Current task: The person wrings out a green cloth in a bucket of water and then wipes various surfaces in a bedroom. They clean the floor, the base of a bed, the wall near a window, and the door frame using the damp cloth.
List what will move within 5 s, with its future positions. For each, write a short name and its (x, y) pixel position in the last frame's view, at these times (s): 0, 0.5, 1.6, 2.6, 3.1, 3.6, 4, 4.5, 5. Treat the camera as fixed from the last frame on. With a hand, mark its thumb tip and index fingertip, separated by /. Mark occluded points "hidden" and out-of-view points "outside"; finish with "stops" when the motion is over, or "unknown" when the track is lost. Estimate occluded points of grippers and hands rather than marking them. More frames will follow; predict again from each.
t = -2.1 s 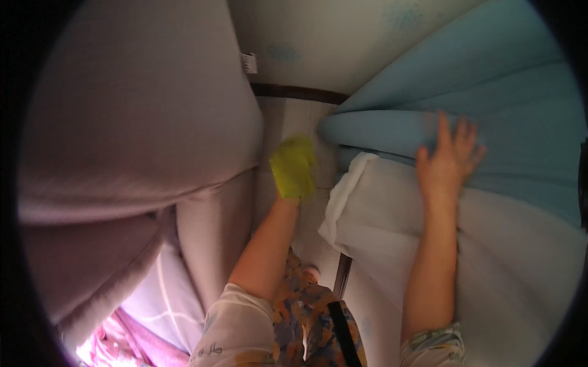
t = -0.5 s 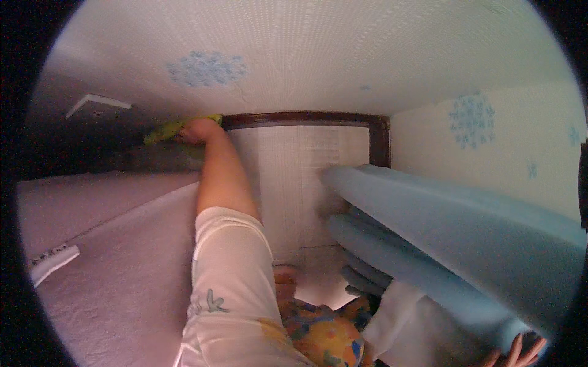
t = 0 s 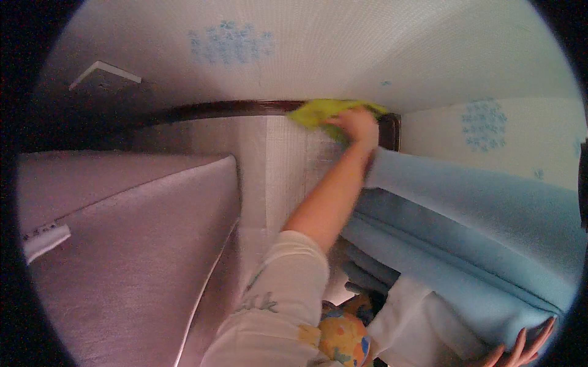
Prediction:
green cloth: (323, 113) (379, 135) (355, 121) (366, 153) (366, 183) (370, 220) (368, 228) (364, 241) (359, 254)
blue curtain: (464, 234) (465, 248) (439, 220) (475, 203) (491, 211) (432, 215) (461, 186) (455, 235) (423, 177)
white sheer curtain: (423, 326) (425, 325) (410, 309) (467, 309) (492, 310) (493, 229) (467, 290) (450, 264) (437, 246)
left hand: (363, 114)/(354, 114) (392, 147)/(386, 141) (373, 137)/(364, 125) (376, 175)/(375, 159) (384, 211)/(387, 197) (388, 245)/(390, 230) (376, 266)/(380, 253) (383, 230)/(383, 217) (385, 263)/(391, 247)
right hand: (504, 345)/(527, 318) (497, 348)/(518, 323) (470, 306)/(490, 291) (412, 259)/(405, 228) (399, 251)/(396, 227) (424, 150)/(422, 118) (320, 303)/(317, 293) (384, 311)/(389, 305) (364, 255)/(363, 249)

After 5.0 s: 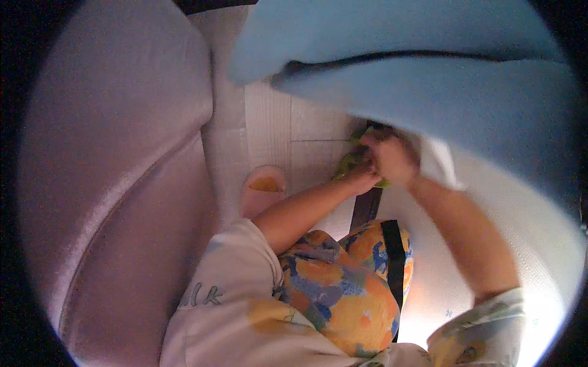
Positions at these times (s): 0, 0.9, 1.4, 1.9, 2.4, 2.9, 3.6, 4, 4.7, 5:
green cloth: (356, 158) (366, 156) (372, 214) (374, 219) (364, 230) (355, 239) (349, 241) (344, 249) (342, 239) (331, 253)
white sheer curtain: (443, 163) (452, 229) (428, 263) (411, 255) (411, 255) hidden hidden hidden hidden hidden
left hand: (384, 176)/(391, 159) (366, 201)/(357, 195) (357, 279)/(355, 272) (362, 298)/(354, 287) (346, 292)/(344, 284) (320, 263)/(319, 259) (329, 292)/(328, 290) (319, 275)/(320, 273) (341, 256)/(341, 249) (335, 269)/(334, 263)
right hand: (367, 151)/(365, 144) (385, 227)/(385, 217) (392, 187)/(394, 174) (375, 203)/(377, 189) (363, 268)/(361, 257) (360, 248)/(362, 236) (355, 246)/(354, 235) (348, 257)/(348, 248) (348, 245)/(350, 235) (338, 258)/(338, 249)

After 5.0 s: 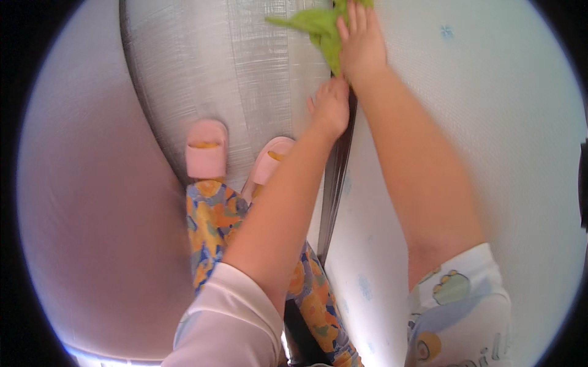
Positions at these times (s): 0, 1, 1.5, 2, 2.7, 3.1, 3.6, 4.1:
green cloth: (324, 29) (364, 79) (360, 123) (339, 171) (347, 148) (345, 182) (355, 162) (379, 182)
blue curtain: hidden hidden (352, 261) (352, 261) (352, 261) (352, 261) (352, 261) (371, 225)
white sheer curtain: hidden (365, 272) (365, 272) (365, 272) (365, 272) (365, 272) (365, 272) (357, 288)
left hand: (344, 89)/(341, 80) (346, 154)/(348, 147) (348, 178)/(350, 170) (323, 194)/(325, 191) (342, 179)/(342, 172) (336, 194)/(336, 190) (343, 206)/(344, 203) (348, 213)/(349, 210)
right hand: (346, 44)/(342, 17) (377, 97)/(376, 71) (367, 143)/(366, 120) (349, 188)/(346, 170) (355, 164)/(353, 147) (353, 203)/(350, 187) (364, 174)/(360, 158) (386, 205)/(381, 192)

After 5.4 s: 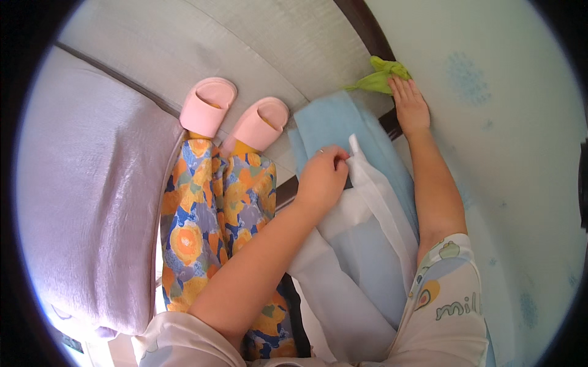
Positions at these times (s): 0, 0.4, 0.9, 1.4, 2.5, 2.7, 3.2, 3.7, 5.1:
green cloth: (382, 77) (399, 126) (368, 122) (271, 13) (323, 250) (404, 355) (420, 290) (395, 146) hidden
blue curtain: (354, 133) (359, 155) (320, 149) (476, 284) (476, 284) (476, 284) (432, 186) (457, 262) (446, 189)
white sheer curtain: (354, 266) (349, 265) (340, 286) (333, 286) (453, 300) (492, 246) (504, 321) (443, 191) (427, 139)
left hand: (339, 162)/(341, 158) (334, 161)/(337, 157) (297, 233)/(307, 221) (333, 328)/(352, 314) (375, 210)/(370, 188) (356, 148)/(342, 122) (461, 165)/(489, 124) (413, 144)/(433, 115) (373, 150)/(388, 120)
right hand: (401, 100)/(392, 80) (403, 142)/(406, 130) (383, 132)/(377, 123) (321, 3)/outside (492, 220)/(447, 141) (462, 361)/(428, 349) (434, 298)/(430, 281) (414, 157)/(417, 152) (413, 124)/(422, 114)

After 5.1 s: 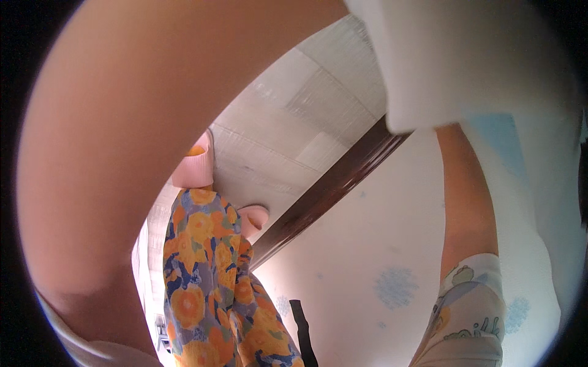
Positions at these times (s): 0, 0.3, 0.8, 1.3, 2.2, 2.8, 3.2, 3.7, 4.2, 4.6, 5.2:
green cloth: hidden hidden hidden (337, 156) (301, 152) (289, 181) (283, 194) (301, 163) (345, 121) (306, 159) (273, 204)
white sheer curtain: (469, 69) (420, 126) (426, 206) (522, 285) hidden hidden hidden hidden hidden hidden hidden
left hand: (409, 110)/(414, 73) (388, 131)/(389, 92) (372, 215)/(372, 177) (486, 330)/(469, 262) (355, 166)/(335, 149) (282, 216)/(285, 212) (264, 255)/(267, 252) (269, 254)/(271, 252) (284, 261)/(289, 261) (281, 269)/(285, 270) (265, 258)/(269, 256)
right hand: (430, 96)/(435, 83) (371, 140)/(377, 125) (389, 128)/(396, 110) (346, 165)/(350, 148) (310, 169)/(313, 150) (297, 195)/(300, 178) (289, 206)/(292, 191) (306, 178)/(314, 162) (355, 133)/(367, 115) (313, 172)/(322, 156) (280, 207)/(282, 195)

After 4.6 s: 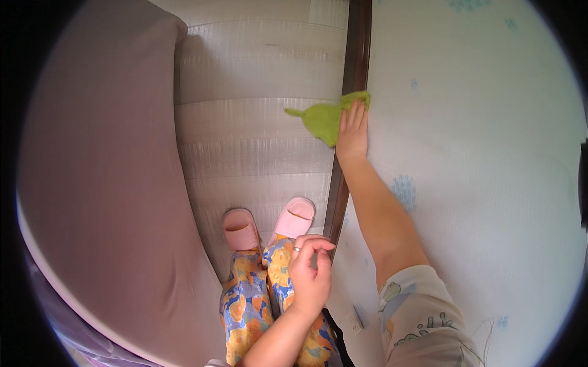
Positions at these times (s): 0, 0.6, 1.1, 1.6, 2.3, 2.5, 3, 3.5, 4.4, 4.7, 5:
green cloth: (329, 119) (316, 203) (302, 236) (304, 208) (337, 143) (342, 135) (332, 214) (332, 128) (353, 135) (363, 108) (356, 103)
left hand: (322, 250)/(328, 248) (305, 252)/(310, 246) (296, 266)/(301, 265) (285, 283)/(289, 280) (214, 269)/(223, 242) (224, 287)/(229, 237) (234, 298)/(250, 257) (262, 324)/(274, 286) (237, 307)/(250, 274) (236, 307)/(252, 274) (241, 319)/(256, 283)
right hand: (342, 131)/(345, 110) (325, 204)/(324, 190) (309, 247)/(311, 234) (319, 221)/(314, 208) (357, 143)/(360, 129) (351, 155)/(355, 141) (339, 190)/(342, 182) (336, 158)/(337, 137) (352, 164)/(356, 145) (363, 138)/(368, 120) (361, 126)/(360, 109)

